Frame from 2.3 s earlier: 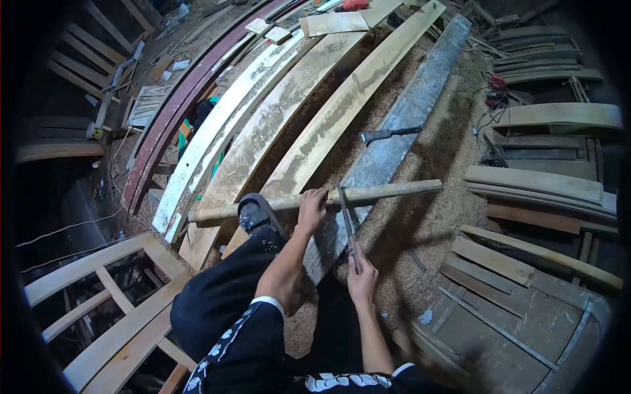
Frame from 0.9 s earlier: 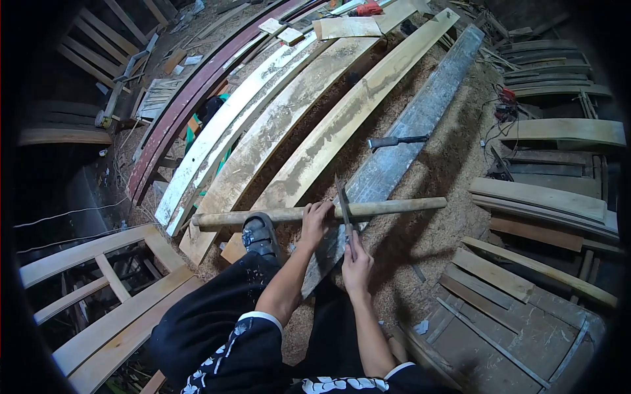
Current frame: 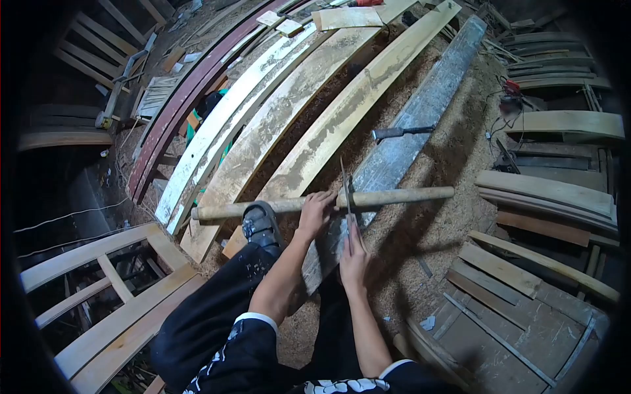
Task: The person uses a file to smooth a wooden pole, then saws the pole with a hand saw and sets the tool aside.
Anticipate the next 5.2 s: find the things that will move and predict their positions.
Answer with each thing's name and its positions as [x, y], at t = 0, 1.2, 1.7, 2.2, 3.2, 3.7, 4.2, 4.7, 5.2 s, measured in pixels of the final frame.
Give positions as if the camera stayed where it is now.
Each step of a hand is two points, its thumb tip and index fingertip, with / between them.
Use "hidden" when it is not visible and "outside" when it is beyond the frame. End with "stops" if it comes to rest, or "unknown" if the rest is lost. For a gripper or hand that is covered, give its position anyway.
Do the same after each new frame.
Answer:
hand saw with brown handle: [348, 202] [347, 189] [354, 221] [349, 199] [350, 206] [351, 210] [353, 222] [358, 210] [349, 214]
right hand: [350, 241]/[355, 221] [351, 226]/[354, 206] [356, 258]/[361, 241] [349, 234]/[353, 216] [352, 248]/[355, 229] [350, 241]/[354, 223] [355, 250]/[359, 230] [361, 241]/[366, 222] [349, 249]/[354, 231]

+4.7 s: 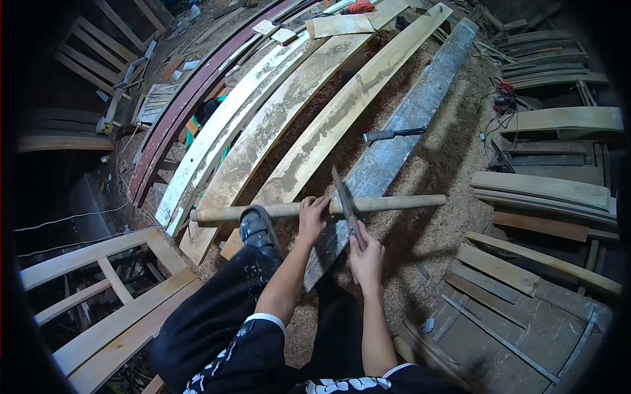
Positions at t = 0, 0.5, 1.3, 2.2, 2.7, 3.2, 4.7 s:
hand saw with brown handle: [348, 208] [341, 212] [342, 220] [343, 225] [350, 205] [347, 228] [338, 204]
right hand: [351, 237]/[357, 220] [341, 247]/[346, 229] [341, 249]/[345, 229] [344, 254]/[348, 235] [347, 238]/[352, 220] [351, 253]/[353, 235] [345, 230]/[345, 213]

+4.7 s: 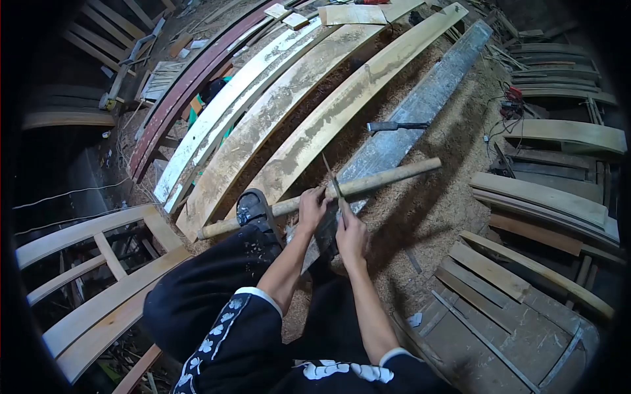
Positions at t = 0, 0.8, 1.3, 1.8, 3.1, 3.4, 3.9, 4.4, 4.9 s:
hand saw with brown handle: [337, 190] [338, 195] [331, 183] [344, 204] [344, 206] [343, 208] [332, 181] [336, 187] [340, 208]
right hand: [342, 217]/[343, 199] [341, 224]/[344, 207] [334, 209]/[337, 189] [351, 229]/[350, 210] [348, 233]/[351, 211] [346, 235]/[348, 215] [336, 205]/[337, 189] [342, 217]/[344, 198] [346, 236]/[348, 216]

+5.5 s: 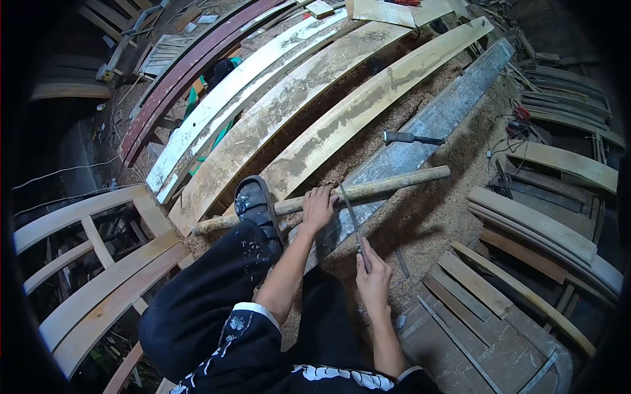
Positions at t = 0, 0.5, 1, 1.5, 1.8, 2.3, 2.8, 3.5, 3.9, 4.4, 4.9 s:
long round wooden pole: [322, 199] [326, 197] [327, 193] [324, 197] [322, 199] [331, 203] [340, 223] [347, 222] [347, 222] [349, 227] [350, 228]
hand saw with brown handle: [355, 227] [353, 223] [351, 207] [362, 175] [329, 126] [335, 134] stops
left hand: [335, 196]/[331, 187] [335, 200]/[332, 186] [337, 198]/[330, 181] [334, 206]/[329, 188] [326, 210]/[327, 191] [330, 215]/[331, 194] [346, 234]/[347, 217] [358, 232]/[353, 216] [355, 234]/[349, 218] [359, 241]/[356, 222] [359, 242]/[355, 224]
right hand: [361, 255]/[364, 236] [357, 256]/[361, 239] [356, 243]/[360, 226] [368, 206]/[370, 187] [340, 151]/[339, 135] [358, 211]/[361, 187] [368, 233]/[380, 217] [366, 237]/[384, 228] [368, 241]/[381, 229] [374, 247]/[383, 233] [374, 250]/[383, 235]

